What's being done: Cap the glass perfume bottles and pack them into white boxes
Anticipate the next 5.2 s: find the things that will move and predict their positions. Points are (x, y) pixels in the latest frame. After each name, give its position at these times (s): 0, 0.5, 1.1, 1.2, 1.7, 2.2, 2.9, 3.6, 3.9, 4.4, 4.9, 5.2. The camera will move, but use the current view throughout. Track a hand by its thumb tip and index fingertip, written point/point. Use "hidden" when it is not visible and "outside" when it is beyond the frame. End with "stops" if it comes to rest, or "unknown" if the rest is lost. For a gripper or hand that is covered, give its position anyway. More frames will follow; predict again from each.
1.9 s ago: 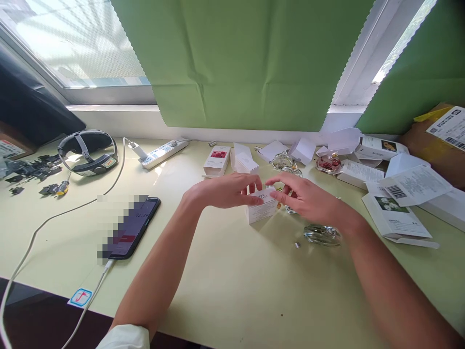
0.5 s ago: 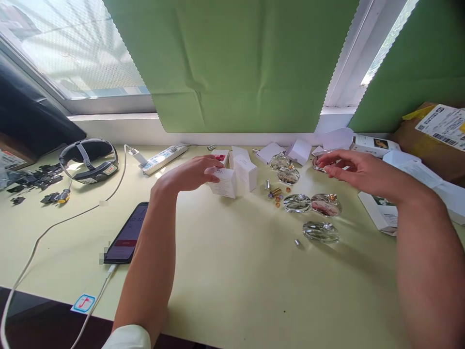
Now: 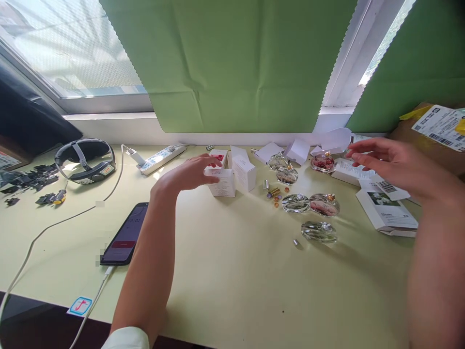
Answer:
white perfume box with green flower picture: (385, 209) (385, 209) (385, 209) (385, 209) (385, 209) (376, 188) hidden hidden hidden hidden hidden hidden
long white carton with barcode and text: (389, 186) (394, 185) (408, 169) (408, 170) (416, 199) stops
left hand: (220, 178)/(221, 168) (240, 166)/(243, 165) (241, 168)/(244, 167) (241, 168)/(244, 167) (242, 168)/(246, 168) (246, 171)/(250, 172) (313, 215)/(302, 162) (293, 184)/(295, 147) (296, 188)/(295, 146) (296, 184)/(296, 146) (297, 186)/(293, 145) (297, 182)/(290, 144)
right hand: (352, 157)/(350, 151) (383, 171)/(389, 172) (352, 193)/(351, 187) (349, 195)/(348, 187) (353, 191)/(356, 183) (353, 183)/(364, 167) (311, 153)/(334, 118) (325, 133)/(319, 130) (322, 135)/(315, 132) (322, 134)/(314, 130) (319, 135)/(310, 133) (318, 136)/(309, 133)

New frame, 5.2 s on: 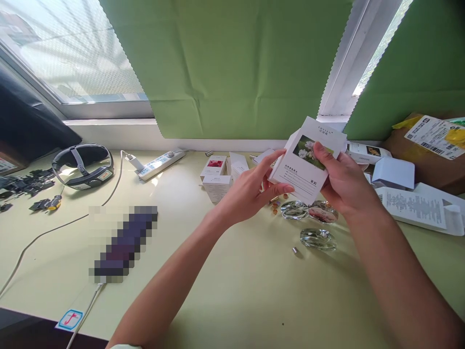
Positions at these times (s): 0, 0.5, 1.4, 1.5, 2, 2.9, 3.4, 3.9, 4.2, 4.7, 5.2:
white perfume box with green flower picture: (307, 161) (303, 164) (275, 206) (269, 214) (261, 229) (251, 219) (249, 210) (252, 214) (256, 235) (245, 235) (246, 234)
plain white cardboard box insert: (264, 155) (264, 155) (264, 155) (264, 155) (264, 155) (264, 155) (269, 150) (277, 141) (286, 131) (281, 170) (245, 142)
left hand: (295, 190)/(288, 153) (302, 208)/(289, 150) (264, 189)/(264, 163) (264, 190)/(262, 177) (254, 210)/(258, 207) (247, 206)/(259, 209) (236, 203)/(243, 212) (239, 202)/(245, 210) (239, 203)/(251, 216) (250, 199)/(258, 200) (251, 161)/(256, 155)
right hand: (314, 146)/(306, 142) (311, 147)/(303, 143) (272, 213)/(263, 193) (268, 220)/(260, 202) (285, 216)/(270, 190) (257, 163)/(258, 158) unknown

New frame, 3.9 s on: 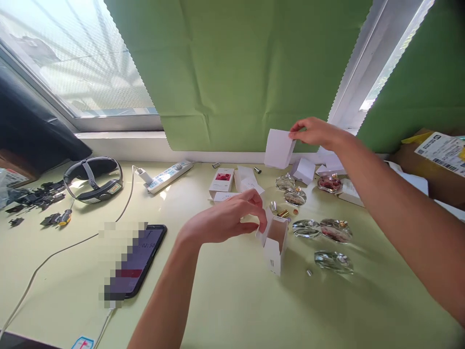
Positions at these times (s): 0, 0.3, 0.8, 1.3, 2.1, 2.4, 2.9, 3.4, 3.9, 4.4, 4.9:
white perfume box with green flower picture: (275, 242) (280, 266) (266, 263) stops
plain white cardboard box insert: (298, 169) (312, 166) (313, 210) (290, 199) (320, 221) (303, 221) (307, 220) (307, 225) (305, 228) (305, 226) (303, 231)
left hand: (257, 225)/(263, 234) (257, 226)/(268, 239) (266, 221)/(273, 220) (271, 187)/(273, 176) (277, 206)/(290, 189) (275, 207)/(287, 195) (285, 212)/(277, 164) (293, 208)/(290, 182) (293, 208)/(289, 174) (295, 210)/(285, 159) (282, 232)/(289, 176)

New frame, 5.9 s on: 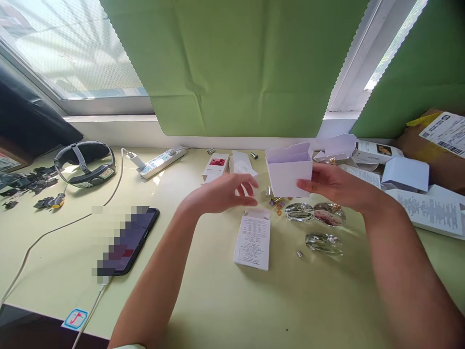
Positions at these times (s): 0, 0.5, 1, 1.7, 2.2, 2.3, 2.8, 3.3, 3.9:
white perfume box with green flower picture: (253, 240) (261, 229) (264, 216) (262, 216) (263, 220) (263, 220) (265, 211) stops
plain white cardboard box insert: (289, 171) (288, 165) (277, 160) (285, 164) (270, 182) (269, 182) (269, 181) (272, 179) (269, 182)
left hand: (260, 204)/(260, 192) (258, 220)/(253, 217) (260, 206)/(277, 208) (251, 206)/(254, 186) (257, 207)/(256, 202) (259, 207)/(259, 202) (258, 201)/(256, 199) (258, 198)/(264, 189) (260, 197)/(260, 194)
right hand: (298, 188)/(282, 168) (299, 172)/(283, 163) (290, 168)/(279, 147) (291, 184)/(280, 178) (282, 197)/(273, 179) (280, 196)/(271, 179) (277, 192)/(277, 182) (280, 193)/(278, 180) (276, 194)/(272, 181)

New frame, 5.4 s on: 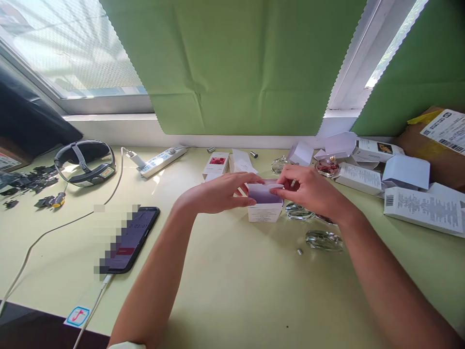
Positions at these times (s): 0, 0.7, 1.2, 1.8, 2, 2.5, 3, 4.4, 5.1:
left hand: (256, 202)/(265, 185) (256, 206)/(265, 194) (258, 205)/(266, 195) (261, 190)/(263, 195) (257, 184)/(258, 189) (256, 183)/(249, 190) (259, 194)/(258, 195) (258, 205)/(260, 200) (256, 193)/(264, 180)
right hand: (272, 190)/(279, 194) (271, 194)/(281, 200) (272, 204)/(274, 201) (275, 203)/(275, 195) (275, 205)/(275, 196) (273, 200)/(275, 195) (276, 200)/(275, 197) (275, 203)/(275, 203) (279, 201)/(275, 197)

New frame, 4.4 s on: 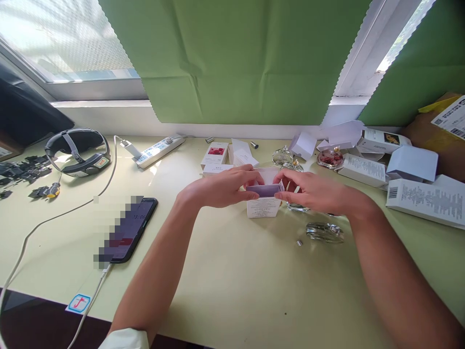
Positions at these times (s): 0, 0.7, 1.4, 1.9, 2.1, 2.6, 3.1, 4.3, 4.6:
white perfume box with green flower picture: (263, 203) (264, 202) (263, 205) (263, 204) (264, 203) (262, 204) (259, 204) (246, 219) (238, 248)
plain white cardboard box insert: (264, 189) (265, 185) (262, 194) (264, 194) (264, 194) (262, 193) (258, 191) (254, 193) hidden
left hand: (258, 196)/(261, 191) (257, 183)/(265, 170) (256, 188)/(270, 178) (257, 193)/(263, 182) (255, 195)/(260, 184) (249, 193)/(260, 188) (246, 185)/(252, 183) (249, 191)/(261, 186) (266, 205)/(271, 198)
right hand: (276, 194)/(276, 194) (280, 192)/(276, 188) (278, 191)/(266, 182) (275, 190)/(269, 190) (275, 192)/(270, 189) (281, 187)/(271, 178) (313, 170)/(305, 165) (308, 208)/(298, 196) (308, 207)/(299, 197)

